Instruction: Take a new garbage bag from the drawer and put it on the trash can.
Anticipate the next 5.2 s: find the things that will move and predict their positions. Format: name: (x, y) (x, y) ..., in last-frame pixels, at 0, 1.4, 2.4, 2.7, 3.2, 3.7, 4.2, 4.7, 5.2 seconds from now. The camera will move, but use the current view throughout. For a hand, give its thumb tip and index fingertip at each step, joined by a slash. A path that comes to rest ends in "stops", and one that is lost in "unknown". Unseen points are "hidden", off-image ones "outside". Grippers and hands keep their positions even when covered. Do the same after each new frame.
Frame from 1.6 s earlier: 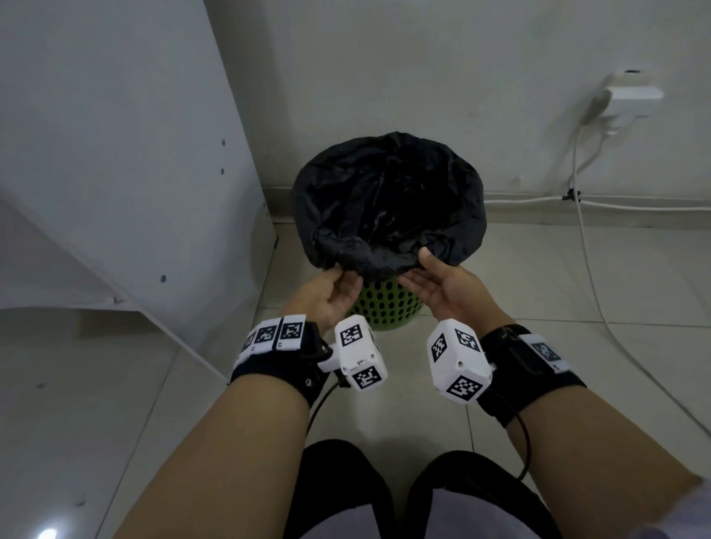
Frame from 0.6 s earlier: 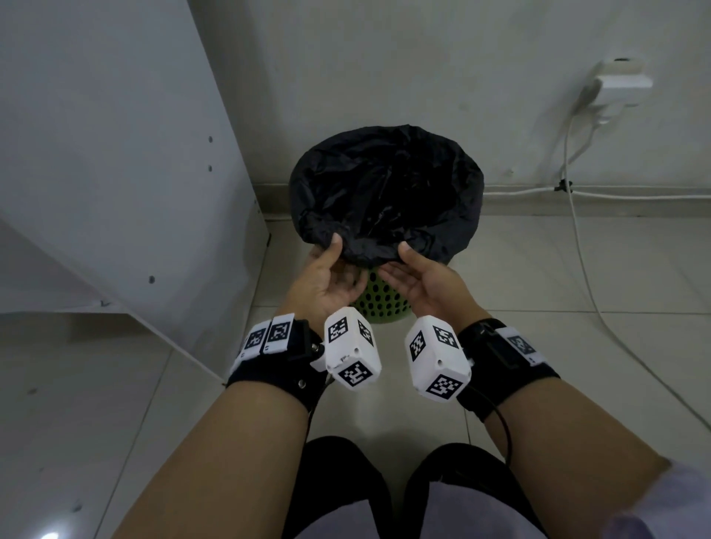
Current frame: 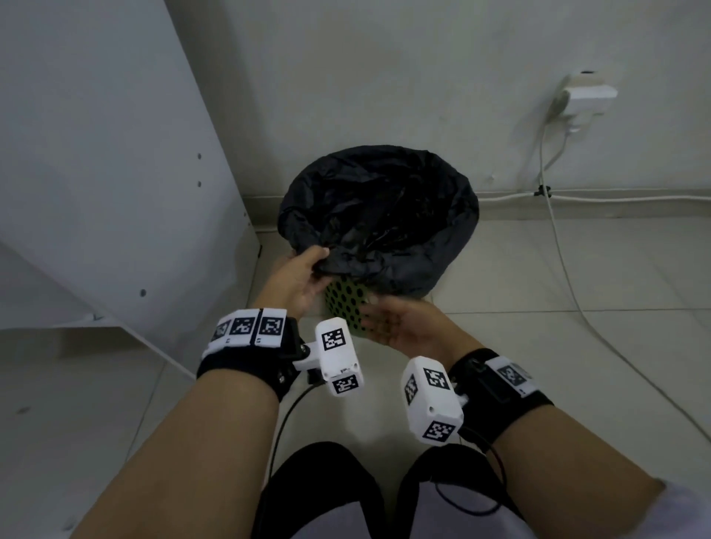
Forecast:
black garbage bag: (379, 218) (367, 219) (360, 211) (363, 214) (363, 214) (361, 212) (367, 214) (360, 217) (365, 214)
green perforated trash can: (355, 296) (374, 308) (368, 305) (367, 302) (360, 303) (360, 301) (363, 301) (357, 303) (356, 301)
left hand: (328, 252)/(326, 247) (393, 275)/(370, 283) (396, 267)/(365, 284) (368, 245)/(371, 247) (357, 261)/(352, 270) (360, 261)/(353, 272) (328, 239)/(326, 215) (311, 279)/(314, 272) (319, 250)/(323, 250)
right hand: (370, 300)/(366, 301) (430, 270)/(422, 283) (418, 268)/(409, 266) (423, 253)/(416, 252) (391, 285)/(394, 276) (398, 256)/(390, 257) (407, 255)/(405, 257) (390, 262)/(387, 261) (379, 264)/(377, 262)

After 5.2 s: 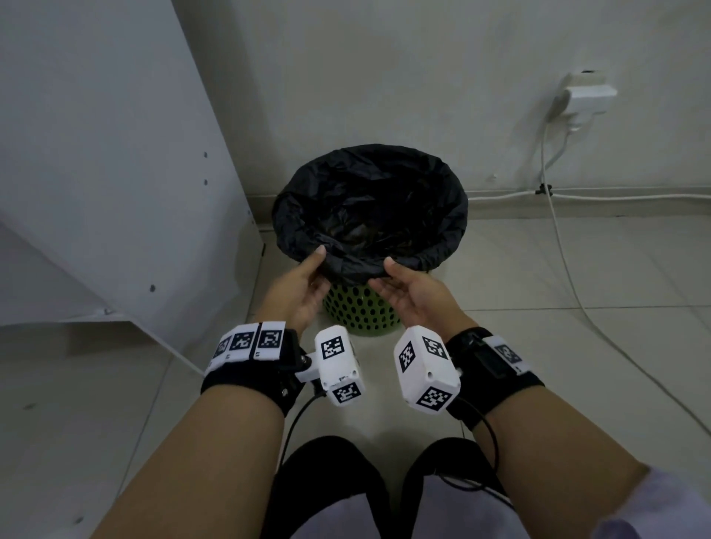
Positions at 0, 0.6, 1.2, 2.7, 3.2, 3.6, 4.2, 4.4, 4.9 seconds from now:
black garbage bag: (370, 211) (376, 211) (379, 210) (387, 236) (392, 239) (387, 230) (384, 227) (386, 226) (381, 222)
green perforated trash can: (361, 298) (359, 297) (359, 295) (379, 321) (384, 331) (393, 323) (395, 320) (397, 320) (391, 317)
left hand: (325, 247)/(328, 247) (328, 245)/(329, 243) (324, 267)/(323, 250) (312, 244)/(306, 238) (414, 302)/(396, 288) (421, 307)/(386, 301) (424, 296)/(387, 297) stops
right hand: (383, 261)/(381, 259) (372, 266)/(366, 265) (368, 264)/(360, 266) (444, 311)/(435, 310) (469, 295)/(434, 308) (464, 271)/(457, 283) (453, 280)/(446, 279) (468, 269)/(449, 272) (436, 281)/(434, 272)

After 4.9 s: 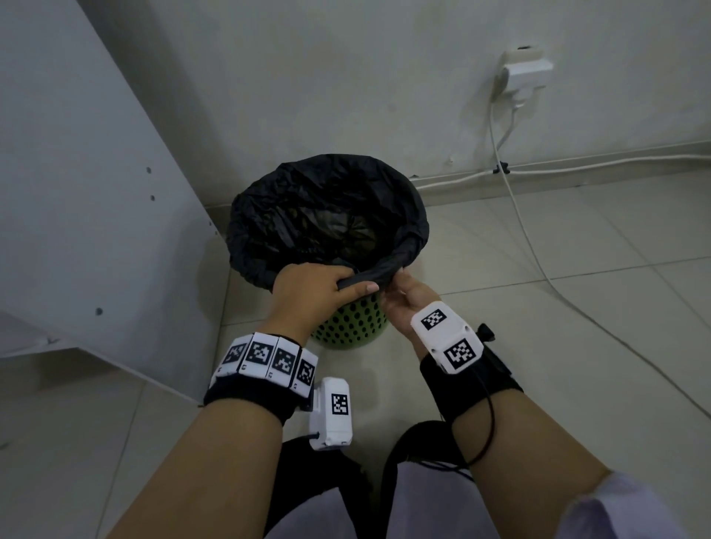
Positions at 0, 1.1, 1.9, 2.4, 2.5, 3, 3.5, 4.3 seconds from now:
green perforated trash can: (349, 312) (333, 314) (331, 313) (328, 307) (324, 308) (326, 309) (327, 307) (329, 300)
left hand: (377, 285)/(343, 292) (347, 271)/(329, 291) (334, 298)/(327, 290) (272, 289)/(266, 241) (252, 290)/(231, 262) (263, 272)/(274, 269) (274, 265)/(279, 258) (287, 283)/(286, 282)
right hand: (392, 272)/(387, 264) (365, 280)/(357, 269) (367, 260)/(356, 271) (372, 261)/(369, 260) (370, 261)/(367, 260) (376, 274)/(374, 268) (371, 252)/(368, 255) (367, 252)/(364, 249)

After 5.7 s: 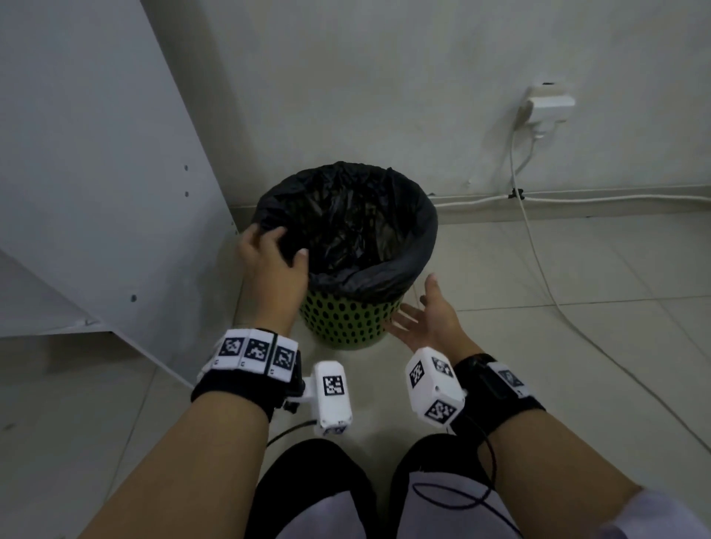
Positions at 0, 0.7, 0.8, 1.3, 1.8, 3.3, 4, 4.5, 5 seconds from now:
left hand: (303, 246)/(284, 231) (384, 276)/(372, 272) (384, 276)/(373, 273) (382, 271)/(372, 273) (350, 263)/(343, 282) (369, 295)/(381, 259) (375, 287)/(391, 260) (376, 278)/(383, 266) (378, 275)/(380, 263)
right hand: (430, 273)/(411, 293) (411, 277)/(403, 274) (405, 275)/(399, 276) (387, 281)/(384, 267) (386, 294)/(393, 284) (422, 274)/(371, 301) (417, 254)/(399, 261) (406, 274)/(391, 270) (391, 279)/(387, 262)

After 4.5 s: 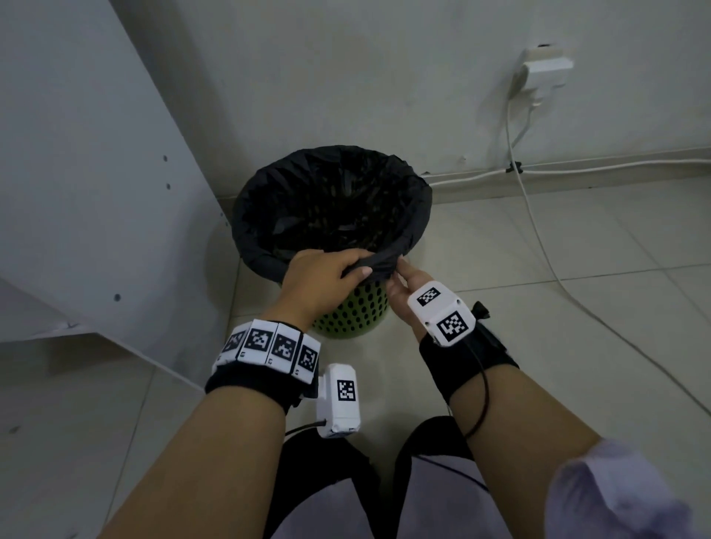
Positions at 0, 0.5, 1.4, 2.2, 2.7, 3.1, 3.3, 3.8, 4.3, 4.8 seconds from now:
black garbage bag: (332, 210) (329, 209) (336, 208) (356, 205) (352, 205) (354, 209) (353, 209) (349, 204) stops
green perforated trash can: (352, 302) (355, 300) (356, 299) (353, 288) (348, 288) (356, 293) (360, 295) (359, 294) stops
left hand: (367, 263)/(374, 250) (368, 260)/(371, 247) (349, 283)/(371, 257) (310, 245)/(310, 241) (327, 249)/(313, 244) (342, 231)/(324, 209) (376, 259)/(369, 258) (375, 253)/(364, 260) stops
right hand: (398, 257)/(383, 254) (383, 263)/(377, 246) (387, 245)/(382, 253) (390, 243)/(388, 243) (373, 251)/(365, 258) (409, 244)/(409, 240) (411, 267)/(410, 249) (415, 244)/(394, 249) (383, 266)/(384, 253) (380, 265)/(373, 262)

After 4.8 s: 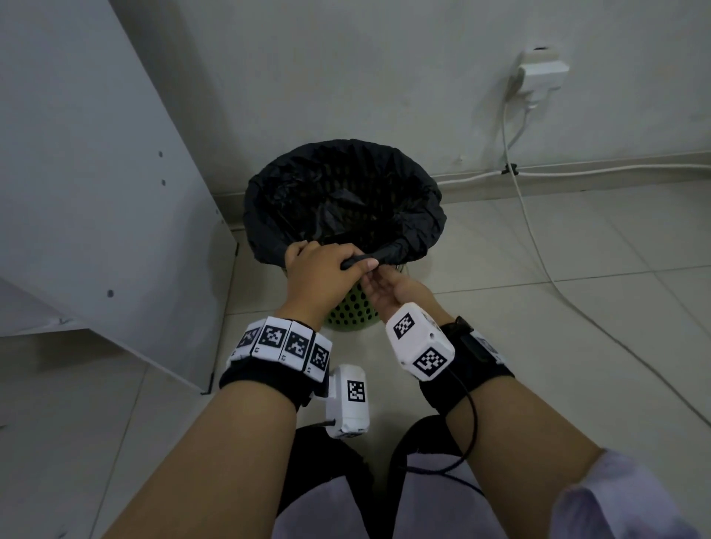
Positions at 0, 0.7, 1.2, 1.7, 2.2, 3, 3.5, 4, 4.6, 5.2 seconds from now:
left hand: (373, 254)/(362, 260) (310, 269)/(323, 259) (377, 261)/(380, 230) (372, 252)/(378, 235) (374, 250)/(379, 235) (335, 277)/(357, 241) (367, 262)/(384, 231) (368, 268)/(369, 249) stops
right hand: (377, 267)/(370, 264) (387, 250)/(373, 281) (407, 248)/(394, 245) (405, 241)/(388, 237) (387, 255)/(381, 253) (370, 249)/(358, 257) (414, 226)/(395, 232) (397, 258)/(383, 263) (382, 269)/(382, 255) (383, 243)/(378, 251)

